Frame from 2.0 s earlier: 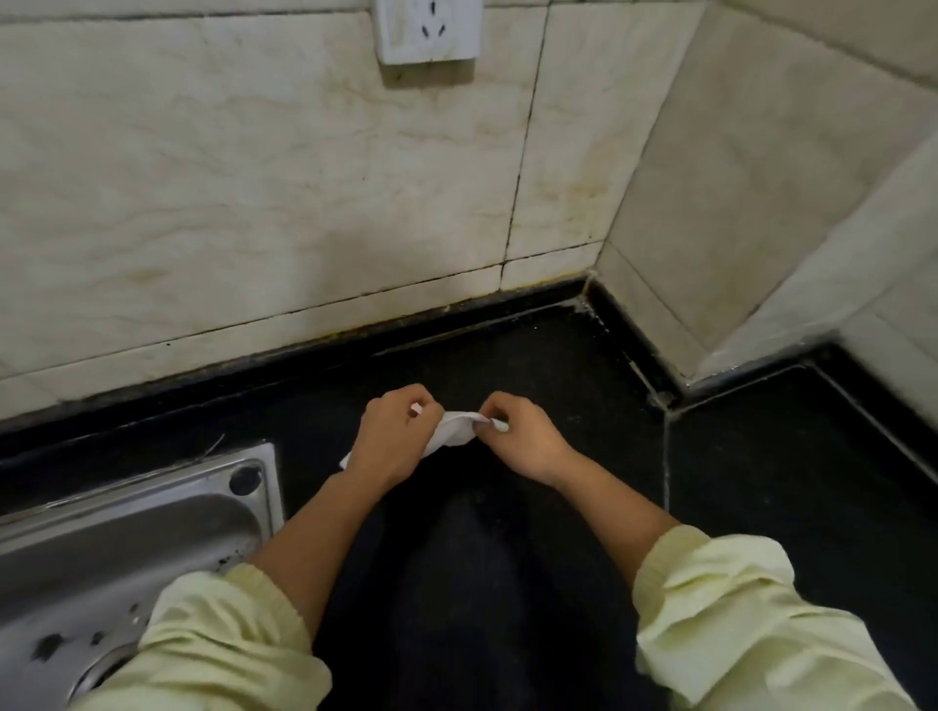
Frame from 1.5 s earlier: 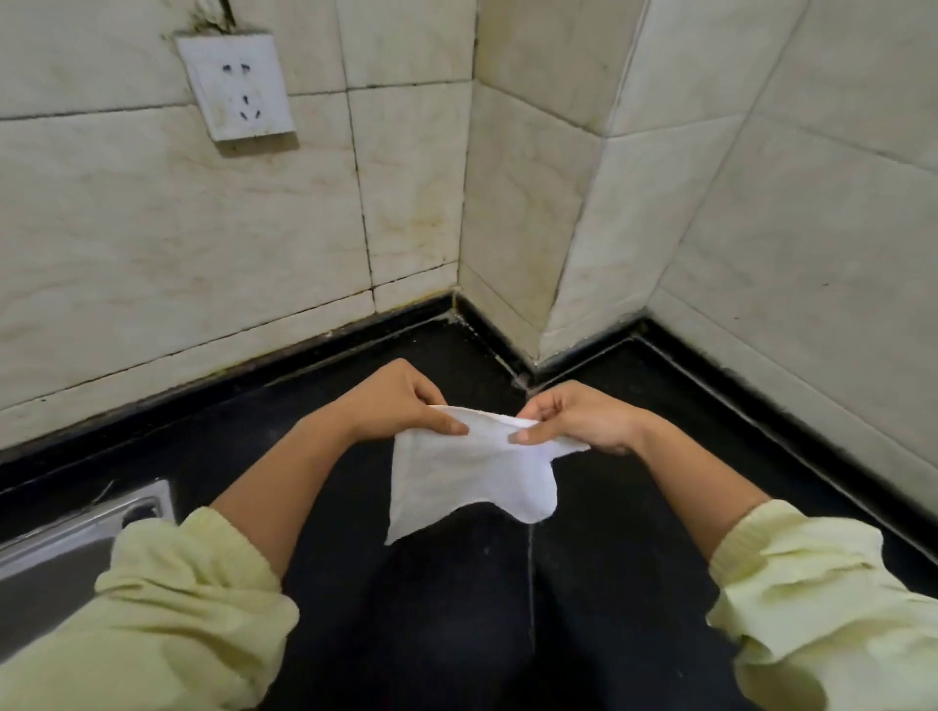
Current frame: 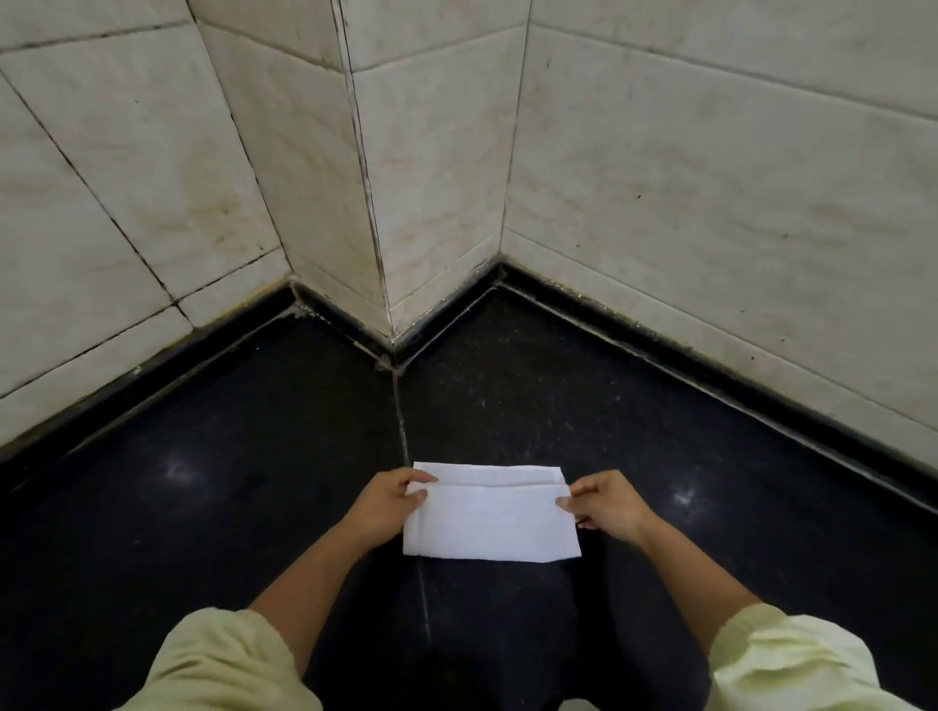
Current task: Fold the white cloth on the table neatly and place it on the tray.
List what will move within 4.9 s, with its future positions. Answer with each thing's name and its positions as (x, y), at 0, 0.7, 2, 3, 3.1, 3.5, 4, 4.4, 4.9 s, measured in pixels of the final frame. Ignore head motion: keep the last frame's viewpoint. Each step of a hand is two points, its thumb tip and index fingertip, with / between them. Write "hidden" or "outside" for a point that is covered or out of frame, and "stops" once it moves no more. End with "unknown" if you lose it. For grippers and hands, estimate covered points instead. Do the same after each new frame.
white cloth: (490, 513) (491, 501) (488, 505) (437, 501) (431, 499) (433, 494) (452, 503) (466, 524) (625, 541)
left hand: (421, 493)/(436, 487) (425, 459)/(416, 436) (428, 524)/(418, 491) (409, 520)/(415, 490) (409, 522)/(415, 491) (400, 505)/(412, 492) (425, 497)/(413, 511) (435, 521)/(438, 518) (584, 543)/(605, 516)
right hand: (560, 503)/(561, 509) (555, 467)/(564, 480) (553, 501)/(564, 510) (448, 492)/(457, 456) (440, 500)/(445, 465) (424, 496)/(424, 496) (487, 503)/(491, 508) (492, 519)/(486, 518) (663, 552)/(639, 537)

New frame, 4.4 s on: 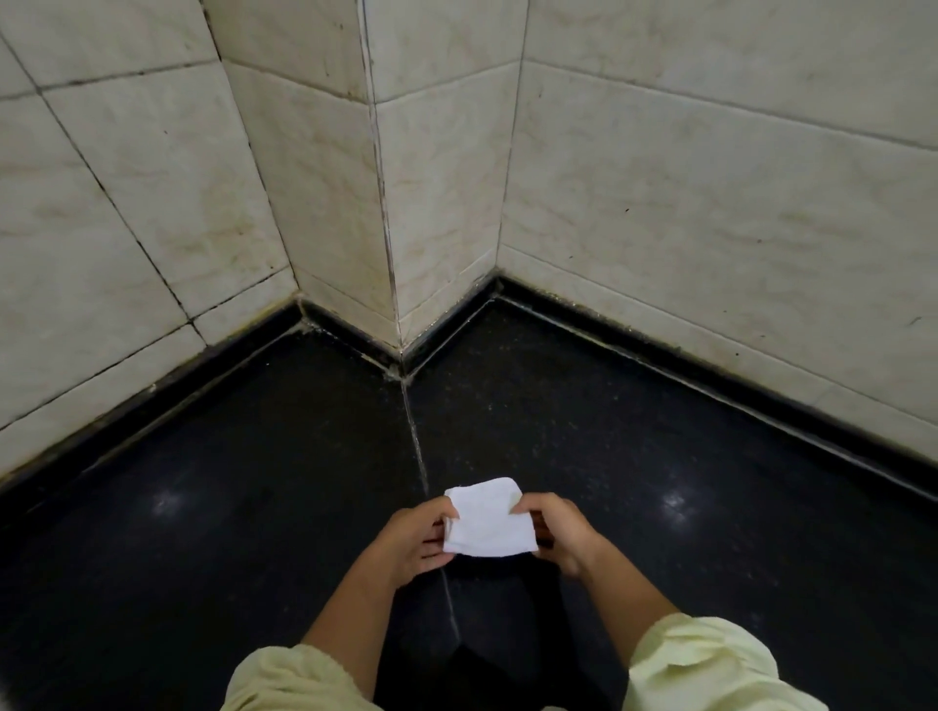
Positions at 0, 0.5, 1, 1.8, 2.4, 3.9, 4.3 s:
white cloth: (488, 519) (654, 528) outside hidden hidden hidden hidden
left hand: (459, 516)/(460, 514) (605, 525)/(621, 501) outside unknown
right hand: (513, 512)/(506, 513) (677, 529)/(653, 520) outside unknown

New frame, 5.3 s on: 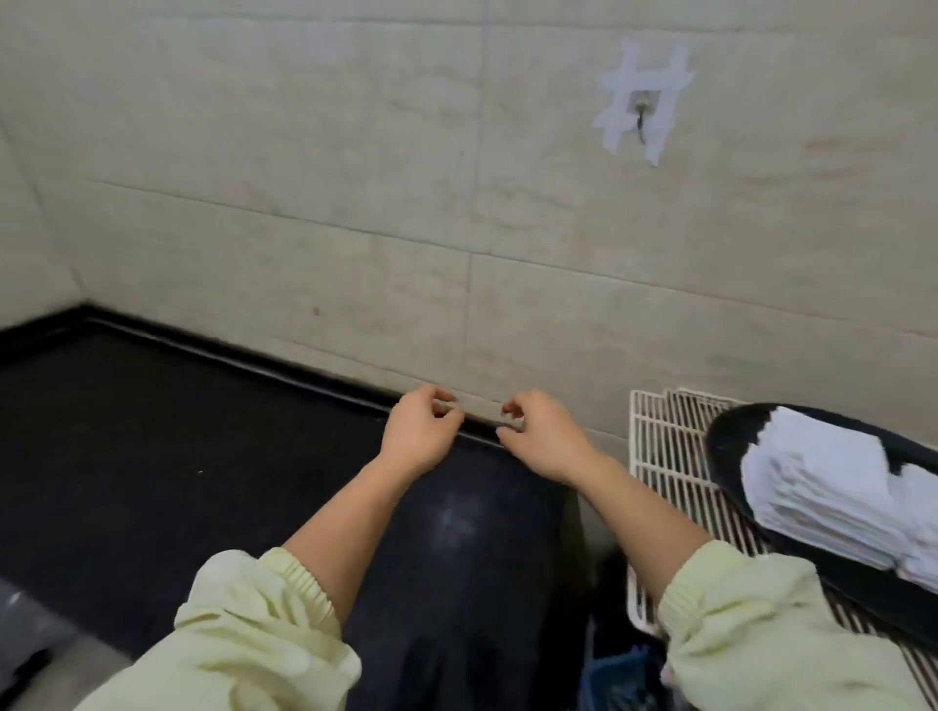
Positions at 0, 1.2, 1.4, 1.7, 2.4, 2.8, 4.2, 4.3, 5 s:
left hand: (455, 411)/(453, 403) outside outside unknown
right hand: (498, 426)/(503, 411) outside outside outside unknown

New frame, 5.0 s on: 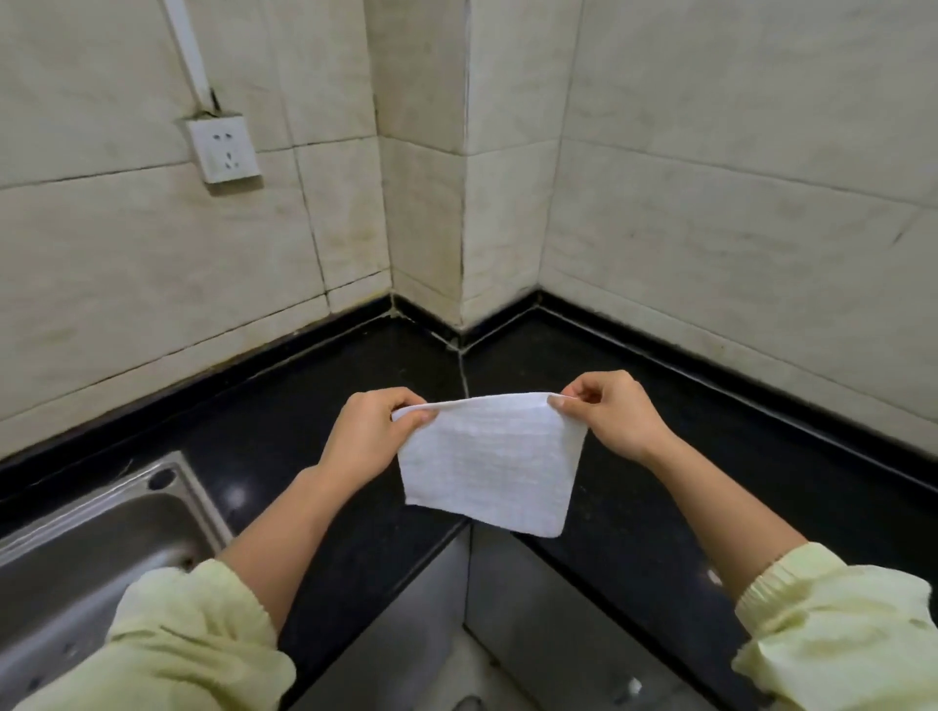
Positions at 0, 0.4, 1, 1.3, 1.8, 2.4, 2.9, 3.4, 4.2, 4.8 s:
white cloth: (491, 460) (560, 373) (596, 412) (590, 450) (590, 457) (587, 455) (588, 451) (589, 452) (561, 435) (556, 439)
left hand: (430, 411)/(433, 416) (514, 330)/(519, 333) (546, 405)/(546, 405) (544, 448)/(539, 449) (543, 419)/(542, 419) (541, 412)/(534, 404) (540, 438)/(547, 428) (539, 438)/(547, 429) (536, 445)/(541, 423) (521, 429)/(536, 420)
right hand: (552, 395)/(559, 408) (624, 342)/(643, 356) (672, 434)/(675, 430) (653, 484)/(664, 489) (652, 446)/(656, 446) (651, 438)/(658, 438) (644, 466)/(654, 467) (638, 463)/(648, 470) (575, 421)/(583, 414) (548, 435)/(542, 438)

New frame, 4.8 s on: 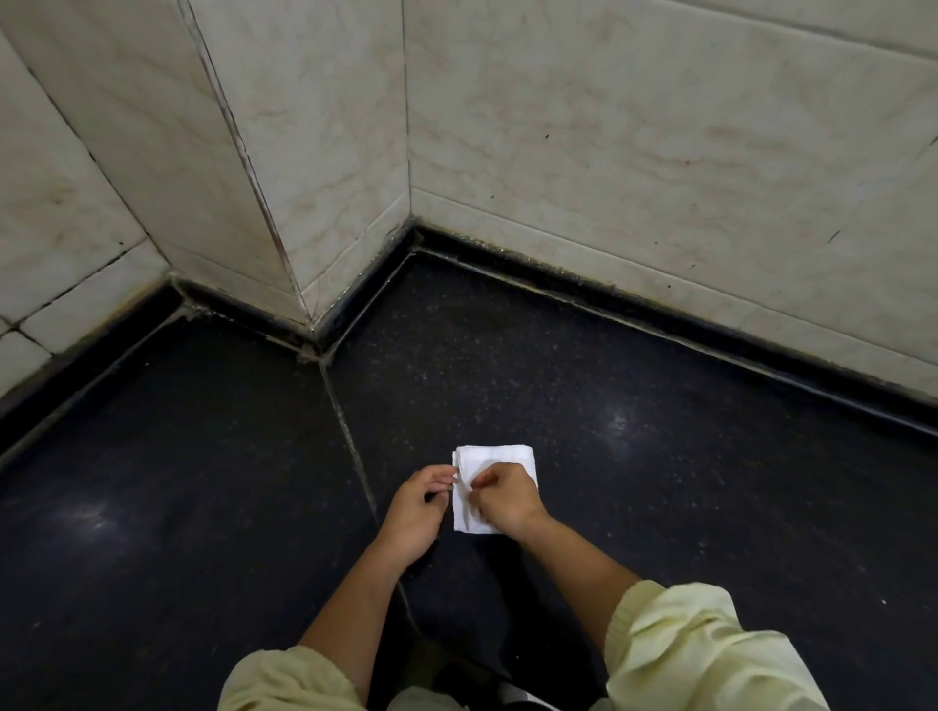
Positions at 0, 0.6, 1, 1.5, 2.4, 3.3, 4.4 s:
white cloth: (491, 484) (497, 493) (510, 507) (654, 523) outside hidden hidden
left hand: (441, 492)/(459, 473) (462, 480)/(458, 500) (477, 504)/(471, 510) (614, 518)/(616, 501) outside outside unknown
right hand: (482, 494)/(473, 494) (545, 494)/(543, 490) (539, 499)/(535, 499) (691, 525)/(665, 508) outside unknown

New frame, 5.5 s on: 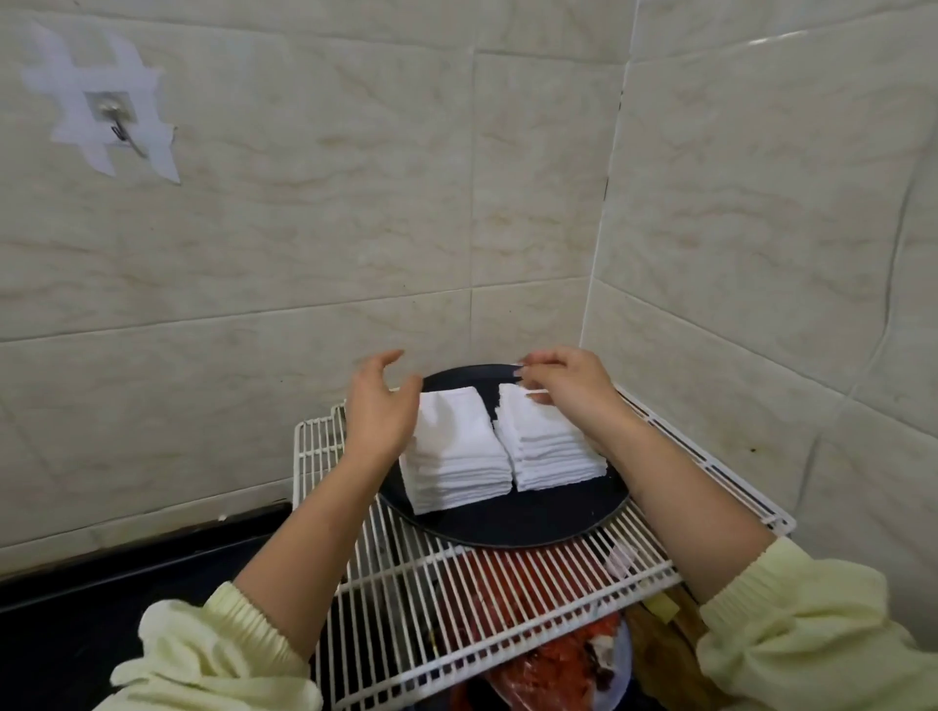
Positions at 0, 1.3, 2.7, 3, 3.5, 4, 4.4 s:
left hand: (412, 368)/(397, 343) (468, 380)/(453, 399) (447, 387)/(444, 412) (439, 394)/(437, 417) (434, 373)/(433, 406) (536, 346)/(529, 380) (531, 389)/(536, 404)
right hand: (521, 374)/(517, 365) (472, 494)/(471, 506) (427, 451)/(432, 436) (444, 458)/(438, 449) (451, 506)/(432, 508) (590, 379)/(584, 387) (573, 381)/(549, 404)

